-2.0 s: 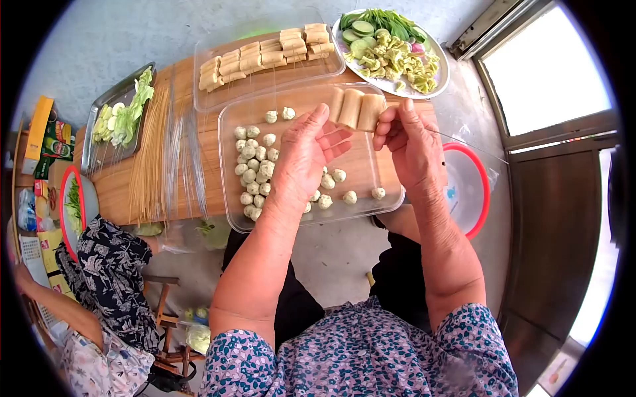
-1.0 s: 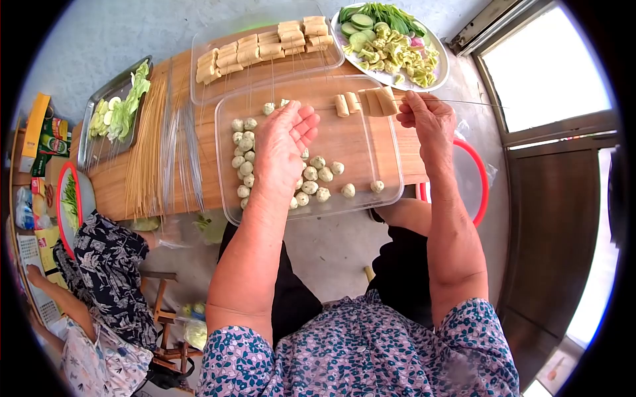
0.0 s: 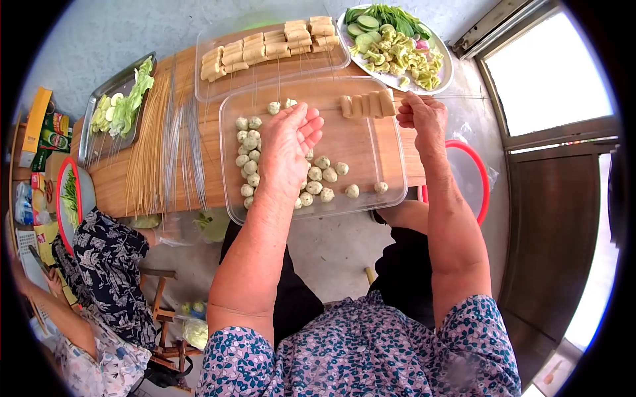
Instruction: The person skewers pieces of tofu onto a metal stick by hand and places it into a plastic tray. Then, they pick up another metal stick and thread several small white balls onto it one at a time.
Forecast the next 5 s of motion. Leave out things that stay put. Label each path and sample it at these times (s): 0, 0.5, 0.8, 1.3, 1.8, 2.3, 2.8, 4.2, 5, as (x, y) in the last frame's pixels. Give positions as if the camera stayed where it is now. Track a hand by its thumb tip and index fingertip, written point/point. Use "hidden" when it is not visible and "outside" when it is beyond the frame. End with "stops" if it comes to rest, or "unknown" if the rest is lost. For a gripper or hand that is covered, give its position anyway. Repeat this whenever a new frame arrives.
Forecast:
metal skewer with tofu rolls: (376, 104) (366, 113) (362, 107) (354, 106) (327, 105) (273, 104) (234, 123) (231, 115) (233, 109)
tofu roll: (347, 106) (333, 113) (326, 106) (320, 105) (295, 92) (254, 85) (226, 93) (223, 92) (229, 89)
left hand: (303, 104)/(304, 107) (328, 110)/(330, 108) (320, 106)/(322, 102) (314, 104)/(319, 99) (302, 97)/(303, 89) (252, 87)/(257, 81) (225, 92)/(229, 89) (240, 93)/(234, 88) (269, 103)/(239, 84)
right hand: (410, 92)/(404, 103) (421, 103)/(408, 115) (418, 103)/(405, 114) (403, 101)/(390, 111) (376, 111)/(357, 124) (349, 147)/(345, 135) (311, 166)/(303, 159) (297, 164)/(286, 161) (299, 160)/(290, 156)

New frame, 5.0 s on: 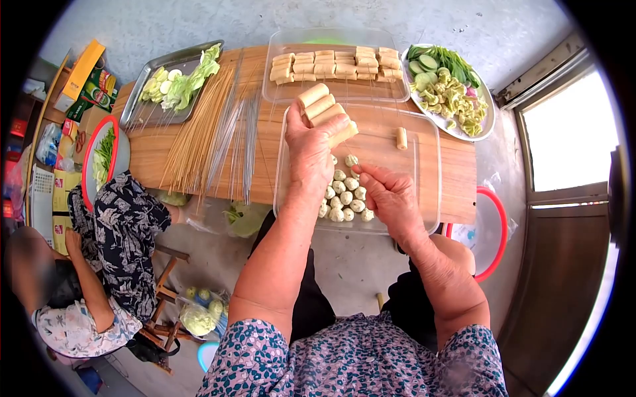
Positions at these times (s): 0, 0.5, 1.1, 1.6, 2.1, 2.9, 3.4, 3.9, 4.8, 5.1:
metal skewer with tofu rolls: (328, 116) (316, 116) (324, 69) (341, 59) stops
tofu roll: (313, 96) (299, 98) (319, 57) (339, 46) (344, 47) stops
metal skewer with tofu rolls: (390, 63) (390, 63) (390, 63) (390, 63) (390, 63) (390, 63) (389, 62) (369, 58) (363, 135) (373, 142)
left hand: (346, 119)/(321, 95) (325, 111)/(302, 98) (294, 108)/(271, 115) (294, 106)/(280, 109) (295, 107)/(285, 108) (303, 109)/(299, 106) (316, 108)/(309, 106) (308, 98)/(308, 97) (359, 110)/(362, 111) (370, 116)/(375, 119)
right hand: (362, 176)/(354, 170) (363, 182)/(361, 176) (341, 111)/(341, 117) (337, 81)/(337, 89) (339, 76)/(338, 80) (394, 82)/(394, 86) (392, 79)/(397, 85) (394, 117)/(393, 117) (401, 172)/(399, 164) (402, 166)/(400, 161)

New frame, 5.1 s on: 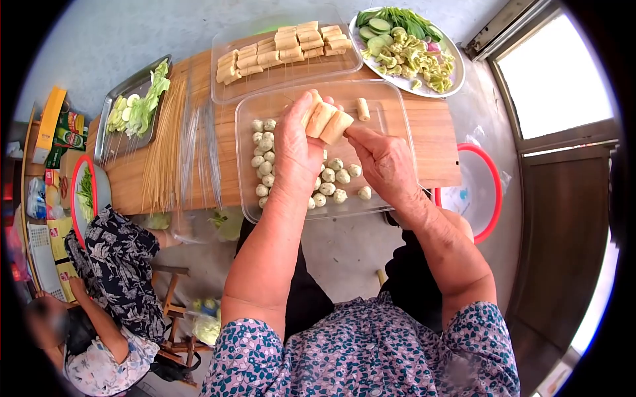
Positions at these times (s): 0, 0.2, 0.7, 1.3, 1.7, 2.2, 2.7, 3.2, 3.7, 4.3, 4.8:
metal skewer with tofu rolls: (321, 120) (350, 99) (439, 86) (446, 127) (379, 268) (359, 279) (358, 277) (344, 263) (334, 256) (375, 81) (334, 32)
tofu roll: (363, 109) (363, 108) (362, 106) (368, 147) (311, 233) (310, 243) (316, 245) (320, 249) (313, 239) (364, 62) (327, 19)
left hand: (307, 94)/(316, 96) (301, 89)/(320, 93) (372, 112)/(358, 114) (371, 150)/(365, 148) (305, 242)/(312, 233) (304, 249)/(311, 241) (311, 251)/(315, 242) (315, 249)/(320, 239) (307, 232)/(312, 224) (283, 162)/(293, 162) (286, 146)/(296, 145)
right hand: (354, 139)/(351, 134) (380, 125)/(374, 120) (457, 121)/(454, 115) (470, 159)/(466, 151) (409, 281)/(407, 273) (387, 289)/(385, 282) (387, 287)/(384, 280) (371, 282)/(369, 274) (384, 307)/(383, 297) (409, 165)/(405, 160) (349, 53)/(351, 61)

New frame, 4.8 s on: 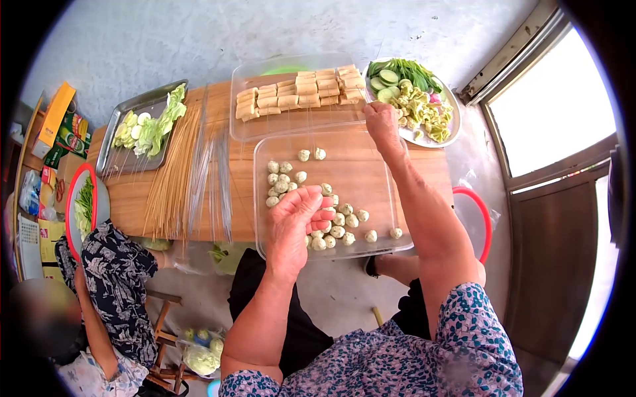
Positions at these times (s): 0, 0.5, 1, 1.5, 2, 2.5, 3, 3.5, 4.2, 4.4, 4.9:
left hand: (317, 193)/(323, 192) (318, 192)/(324, 191) (323, 192)/(329, 191) (325, 191)/(330, 190) (281, 197)/(284, 195) (257, 225)/(263, 223) (286, 255)/(294, 246) (294, 246)/(301, 240) (330, 257)/(330, 252) (294, 250)/(295, 247) (227, 242)/(231, 249)
right hand: (366, 106)/(366, 113) (371, 112)/(375, 121) (369, 128)/(368, 138) (365, 123)/(366, 134) (389, 177)/(387, 180) (371, 294)/(369, 284) unknown

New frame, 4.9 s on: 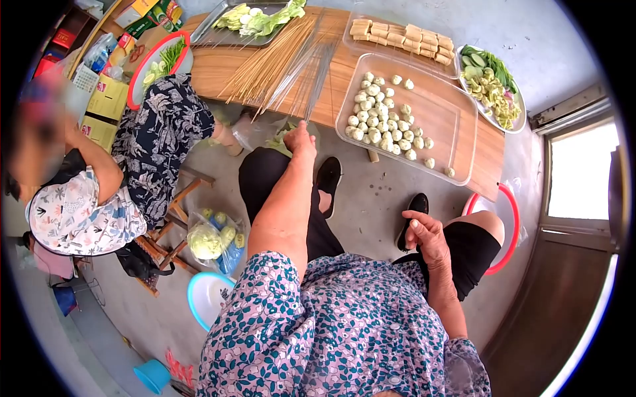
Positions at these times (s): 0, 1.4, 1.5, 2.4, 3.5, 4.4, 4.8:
thin metal skewer: (309, 111) (359, 161) (389, 182) hidden (422, 207) stops
left hand: (302, 120)/(302, 128) (363, 168)/(362, 172) (389, 196)/(390, 200) (379, 133)/(371, 129) (381, 118)/(385, 119) (383, 124)/(386, 122) (389, 130)/(393, 127)
right hand: (413, 221)/(406, 215) (410, 206)/(414, 188) (412, 201)/(428, 178) (451, 213)/(450, 198) (436, 232)/(429, 218) (418, 228)/(419, 216) (427, 221)/(420, 211)

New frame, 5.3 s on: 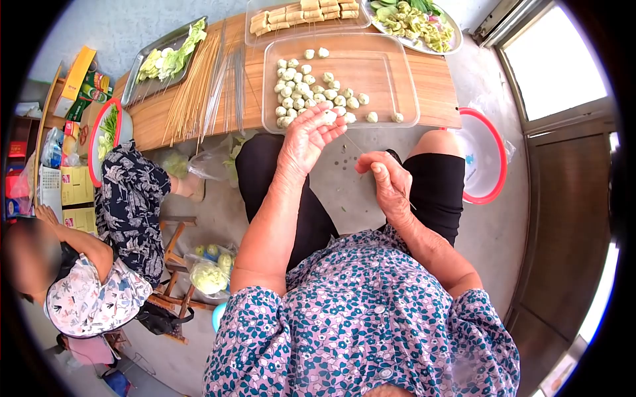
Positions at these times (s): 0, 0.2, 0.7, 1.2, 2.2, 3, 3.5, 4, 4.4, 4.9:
thin metal skewer: (370, 163) (371, 161) (398, 164) (414, 160) (407, 173) (398, 170) (397, 166) (384, 161) (355, 160) (355, 157)
small white speckled ball: (328, 117) (337, 120) (358, 131) (372, 123) (365, 135) (356, 132) (358, 128) (348, 124) (334, 129) (336, 133)
small white speckled ball: hidden hidden hidden hidden (325, 107) (325, 107) (331, 109) (336, 112) (325, 116) (328, 121)
left hand: (322, 114)/(328, 105) (333, 118)/(338, 109) (355, 128)/(356, 124) (324, 113)/(314, 110) (317, 103)/(324, 99) (315, 103)/(325, 101) (324, 106)/(333, 101) (329, 110)/(337, 102) (320, 107)/(328, 105) (323, 111)/(332, 111)
right hand: (372, 163)/(364, 159) (364, 159)/(361, 151) (374, 147)/(375, 141) (392, 142)/(388, 136) (384, 153)/(380, 148) (372, 151)/(372, 144) (372, 149)/(372, 142) (367, 149)/(368, 138) (356, 165)/(345, 162) (355, 163)/(344, 154)

